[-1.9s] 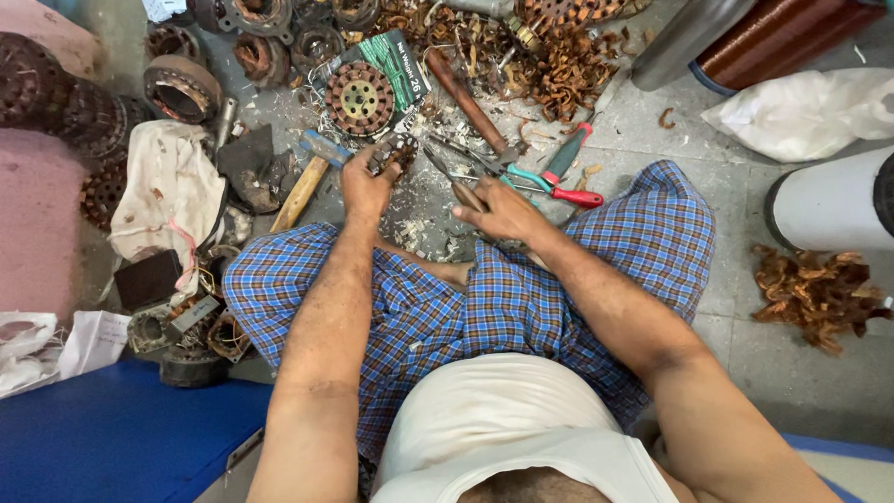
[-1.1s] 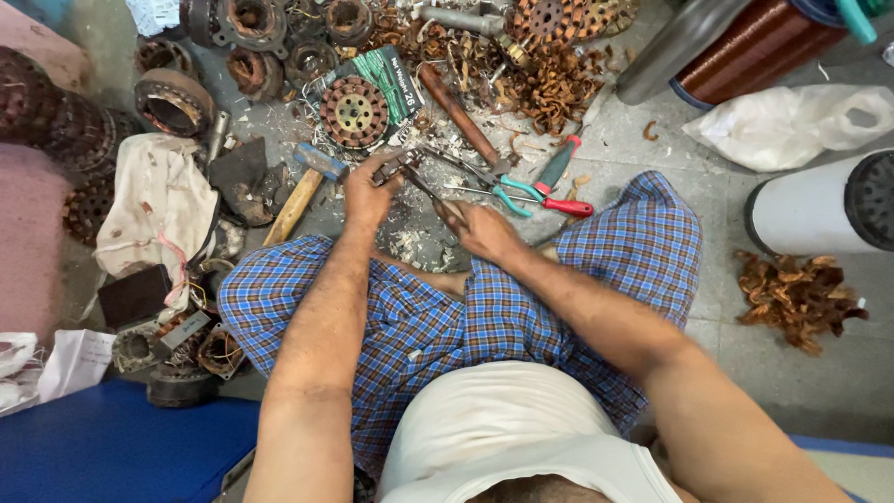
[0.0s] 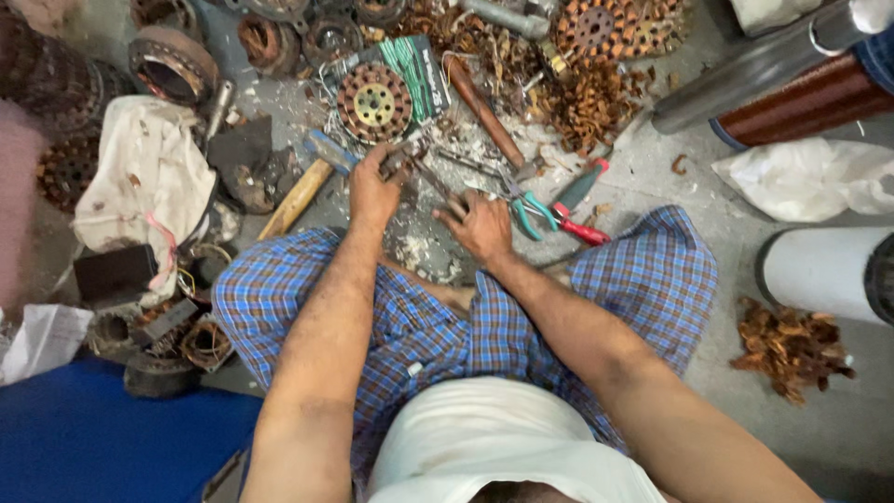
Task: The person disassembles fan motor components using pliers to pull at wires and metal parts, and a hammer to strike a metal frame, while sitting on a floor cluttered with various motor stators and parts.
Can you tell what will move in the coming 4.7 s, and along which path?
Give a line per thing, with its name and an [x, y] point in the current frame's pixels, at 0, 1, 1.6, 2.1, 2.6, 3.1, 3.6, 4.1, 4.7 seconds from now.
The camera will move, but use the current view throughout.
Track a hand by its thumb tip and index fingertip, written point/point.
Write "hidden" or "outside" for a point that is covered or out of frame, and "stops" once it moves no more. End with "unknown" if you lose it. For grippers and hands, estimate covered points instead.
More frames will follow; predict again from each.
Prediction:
small fan stator with copper windings: [401, 156] [414, 160] [418, 163] stops
large bare metal pliers: [444, 193] [461, 189] [456, 194] [459, 198] [463, 193] [469, 191] [464, 201] stops
left hand: [408, 175]/[401, 148] [418, 178]/[409, 149] [420, 184]/[414, 149] [416, 184]/[413, 151] [422, 177]/[410, 152] [420, 180]/[413, 156] stops
right hand: [431, 219]/[459, 211] [466, 220]/[483, 222] [463, 221]/[482, 226] [453, 214]/[467, 212] [455, 216]/[477, 206] [470, 218]/[485, 221] [460, 216]/[468, 208] [454, 213]/[482, 203] [466, 222]/[480, 220]

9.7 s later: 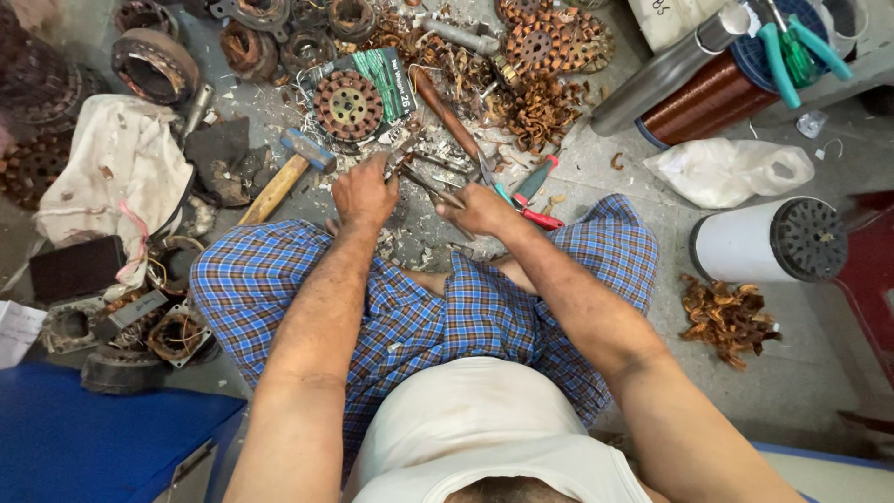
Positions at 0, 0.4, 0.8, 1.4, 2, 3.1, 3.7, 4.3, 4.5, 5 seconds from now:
right hand: [437, 213]/[453, 220] [433, 212]/[442, 209] [430, 208]/[448, 204] [442, 213]/[455, 219] [439, 208]/[449, 211] [439, 213]/[451, 219] [435, 209]/[450, 205] [434, 203]/[457, 194] [442, 210]/[456, 214] [445, 215]/[456, 217]

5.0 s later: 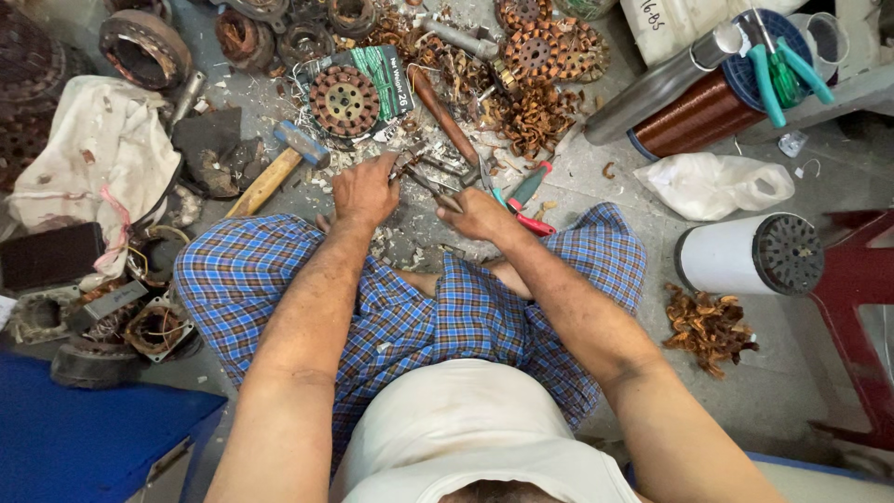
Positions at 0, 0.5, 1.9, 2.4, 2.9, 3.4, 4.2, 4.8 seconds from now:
large bare metal pliers: [437, 191] [426, 176] [429, 183] [436, 180] [447, 195] [445, 195] [440, 175] [530, 177]
left hand: [396, 183]/[391, 160] [397, 183]/[391, 155] [403, 182]/[394, 161] [397, 184]/[389, 160] [393, 184]/[388, 155] [397, 185]/[390, 161] [395, 182]/[390, 150] [395, 179]/[378, 145]
right hand: [438, 214]/[448, 216] [428, 206]/[447, 207] [430, 209]/[450, 199] [424, 214]/[452, 205] [446, 217]/[450, 221] [446, 218]/[455, 223] [428, 209]/[446, 205] [510, 203]/[522, 196]

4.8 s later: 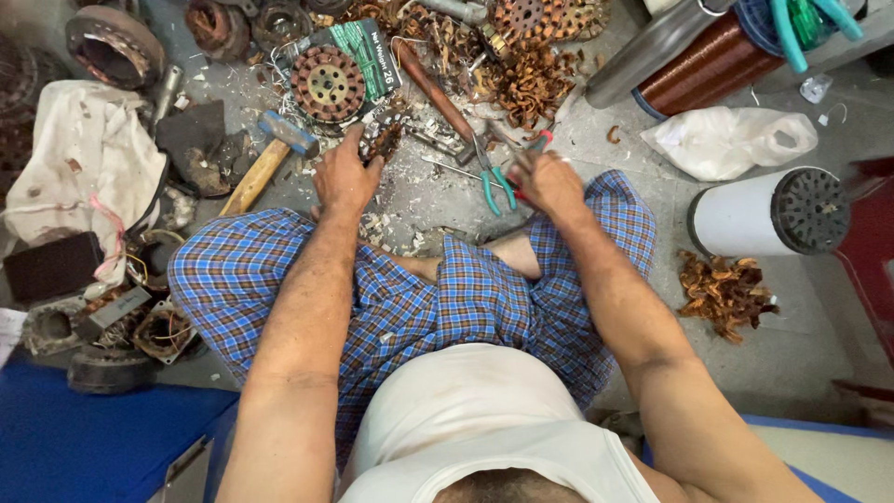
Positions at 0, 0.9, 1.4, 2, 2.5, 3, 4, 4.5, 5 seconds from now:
small fan stator with copper windings: [381, 141] [359, 131] [360, 132] [380, 143] [380, 140] [384, 148] [375, 139] stops
large bare metal pliers: [514, 148] [608, 130] stops
red-handled screwdriver: [497, 183] [497, 183] [497, 183] [501, 183] [504, 179] [531, 174] [489, 194] [516, 172] [490, 152]
short steel motor shaft: [433, 142] [396, 155] [388, 159] [397, 175] [402, 170] [406, 178] [403, 157] [401, 172] [402, 172]
left hand: [381, 163]/[359, 129] [361, 158]/[342, 131] [362, 158]/[345, 128] [379, 171]/[364, 143] [381, 163]/[372, 133] [394, 163]/[379, 130] [387, 160]/[370, 125] [381, 162]/[362, 125] [389, 165]/[372, 119]
right hand: [505, 176]/[518, 167] [411, 174]/[416, 171] [398, 179]/[404, 170] [500, 193]/[493, 187] [509, 178]/[509, 170] [515, 194]/[511, 175] [479, 216]/[458, 189] [503, 194]/[495, 184] [484, 172]/[470, 167]

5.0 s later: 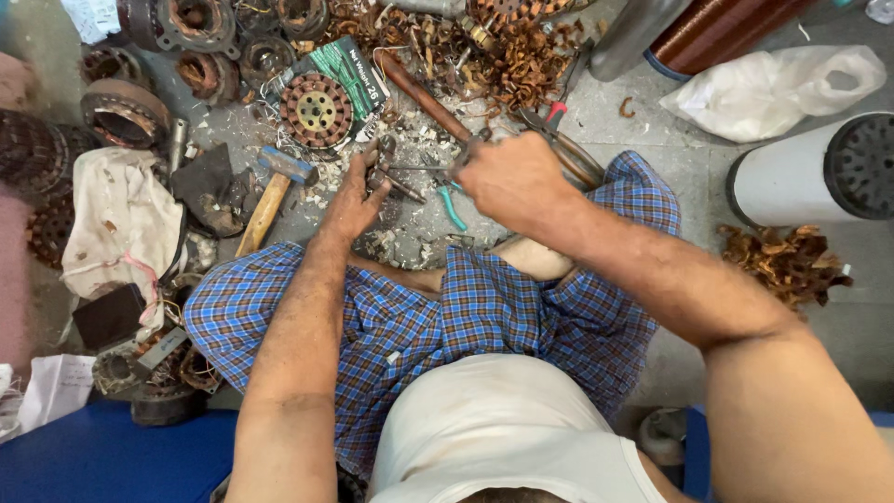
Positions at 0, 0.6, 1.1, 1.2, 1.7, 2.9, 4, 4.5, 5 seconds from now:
small fan stator with copper windings: [377, 165] [380, 169] [384, 167] [385, 166] [388, 167] [388, 168] [388, 176] [392, 172] [390, 180]
red-handled screwdriver: [461, 172] [490, 203] [482, 184] [479, 176] [462, 212] [477, 177] [496, 206] [461, 181] [484, 222]
left hand: [394, 182]/[371, 139] [392, 181]/[367, 153] [398, 179]/[382, 143] [398, 180]/[384, 144] [403, 185]/[387, 147] [402, 183]/[383, 147] [401, 191]/[374, 155] [403, 192]/[387, 150] [412, 193]/[382, 151]
right hand: [479, 181]/[466, 177] [500, 217]/[488, 205] [495, 194]/[483, 185] [490, 183]/[480, 181] [466, 222]/[453, 207] [494, 193]/[478, 178] [505, 222]/[490, 205] [479, 184]/[472, 188] [488, 232]/[476, 214]

